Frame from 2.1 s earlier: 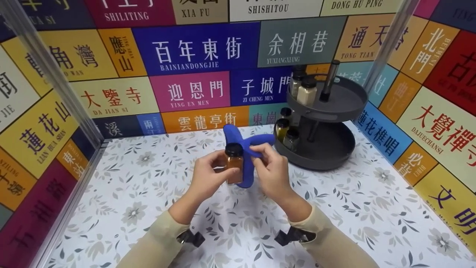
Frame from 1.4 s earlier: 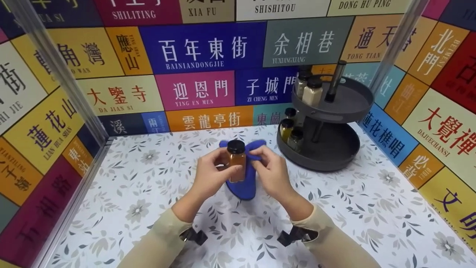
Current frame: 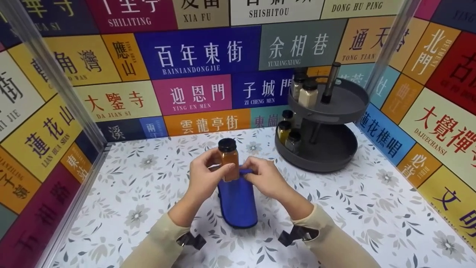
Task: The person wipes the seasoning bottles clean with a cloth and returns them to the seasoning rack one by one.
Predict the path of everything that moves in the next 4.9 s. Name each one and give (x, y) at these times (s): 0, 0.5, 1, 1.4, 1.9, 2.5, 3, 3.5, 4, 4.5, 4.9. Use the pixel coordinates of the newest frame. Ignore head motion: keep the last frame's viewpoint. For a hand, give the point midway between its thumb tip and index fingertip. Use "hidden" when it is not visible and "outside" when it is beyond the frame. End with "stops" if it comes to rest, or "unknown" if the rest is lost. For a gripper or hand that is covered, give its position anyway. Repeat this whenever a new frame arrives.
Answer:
glass jar of orange-brown spice with black cap: (229, 160) (238, 168) (232, 163) (235, 165) (235, 165) (230, 161) (236, 167) (229, 159) (248, 176) (237, 166) (234, 165)
blue cloth: (238, 198) (249, 158) (245, 196) (249, 167) (248, 186) (245, 200) (249, 173) (243, 196) (259, 184) (248, 197) (248, 166)
left hand: (236, 154) (244, 161) (239, 157) (242, 159) (242, 159) (236, 155) (243, 160) (235, 154) (253, 169) (244, 160) (241, 158)
right hand: (248, 168) (258, 151) (251, 166) (256, 155) (255, 159) (251, 170) (255, 157) (251, 167) (261, 152) (254, 162) (258, 154)

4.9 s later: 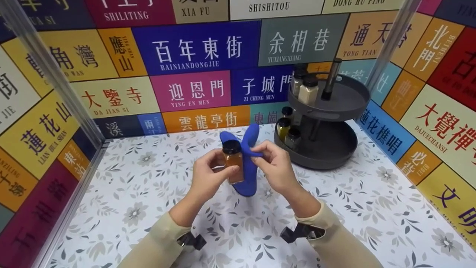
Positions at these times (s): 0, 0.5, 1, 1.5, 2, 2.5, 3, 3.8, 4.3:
glass jar of orange-brown spice with black cap: (234, 162) (233, 161) (222, 154) (230, 172) (231, 175) (232, 177) (232, 168) (238, 167) (226, 157)
blue cloth: (248, 164) (248, 165) (242, 187) (269, 161) (270, 161) (266, 163) (263, 164) (251, 162) (245, 186)
left hand: (240, 156) (239, 155) (228, 149) (235, 167) (236, 171) (235, 172) (238, 165) (244, 162) (234, 152)
right hand: (257, 152) (254, 155) (254, 160) (285, 134) (287, 134) (283, 136) (279, 137) (254, 153) (252, 166)

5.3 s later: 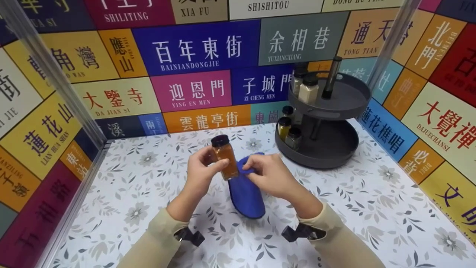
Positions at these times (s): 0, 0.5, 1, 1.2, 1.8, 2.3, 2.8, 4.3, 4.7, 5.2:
glass jar of orange-brown spice with black cap: (225, 157) (239, 169) (228, 160) (228, 159) (235, 166) (221, 154) (235, 167) (230, 161) (220, 153) (237, 169)
blue cloth: (245, 190) (254, 171) (242, 194) (245, 193) (250, 172) (241, 187) (250, 170) (242, 193) (235, 195) (255, 168)
left hand: (232, 152) (244, 162) (235, 154) (234, 153) (241, 161) (227, 153) (241, 161) (236, 155) (226, 148) (242, 164)
right hand: (251, 168) (256, 153) (248, 165) (248, 166) (254, 155) (247, 168) (253, 155) (249, 163) (244, 169) (257, 152)

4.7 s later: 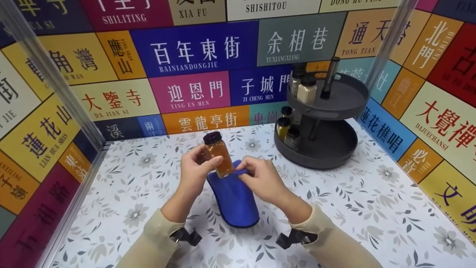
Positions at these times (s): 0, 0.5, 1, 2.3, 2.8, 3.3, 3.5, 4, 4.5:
glass jar of orange-brown spice with black cap: (219, 154) (236, 169) (231, 164) (230, 164) (235, 167) (227, 160) (235, 168) (231, 164) (228, 160)
blue cloth: (234, 196) (254, 169) (250, 198) (244, 190) (249, 167) (247, 197) (254, 188) (250, 189) (250, 196)
left hand: (225, 149) (241, 165) (237, 159) (237, 159) (241, 161) (233, 157) (240, 162) (237, 158) (233, 156)
right hand: (243, 169) (255, 152) (253, 162) (250, 162) (252, 154) (250, 168) (253, 157) (250, 161) (250, 167)

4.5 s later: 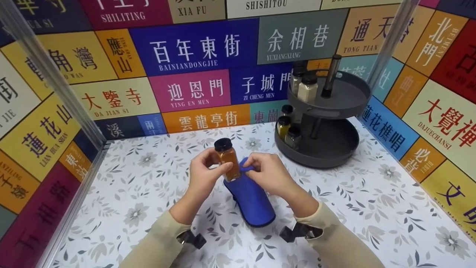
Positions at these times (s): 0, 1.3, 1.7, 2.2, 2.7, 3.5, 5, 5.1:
glass jar of orange-brown spice with black cap: (228, 159) (225, 169) (226, 171) (225, 172) (227, 171) (239, 167) (225, 157) (228, 159)
blue cloth: (250, 196) (268, 175) (268, 175) (267, 174) (266, 176) (256, 170) (241, 184) (243, 177)
left hand: (233, 155) (229, 164) (230, 168) (228, 163) (230, 170) (244, 161) (230, 151) (233, 155)
right hand: (250, 166) (276, 145) (277, 145) (276, 146) (273, 147) (260, 145) (244, 159) (246, 157)

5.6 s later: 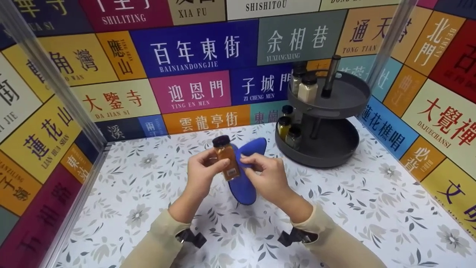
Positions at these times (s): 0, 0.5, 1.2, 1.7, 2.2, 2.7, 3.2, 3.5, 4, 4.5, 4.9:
glass jar of orange-brown spice with black cap: (226, 158) (227, 159) (225, 160) (225, 157) (234, 164) (224, 156) (239, 168) (225, 157) (225, 156) (237, 168) (225, 156)
blue cloth: (242, 177) (245, 186) (241, 188) (246, 181) (249, 171) (243, 185) (253, 170) (240, 189) (245, 184) (252, 176) (244, 182)
left hand: (232, 152) (233, 153) (232, 155) (232, 151) (239, 157) (230, 150) (243, 162) (232, 153) (232, 151) (243, 162) (231, 151)

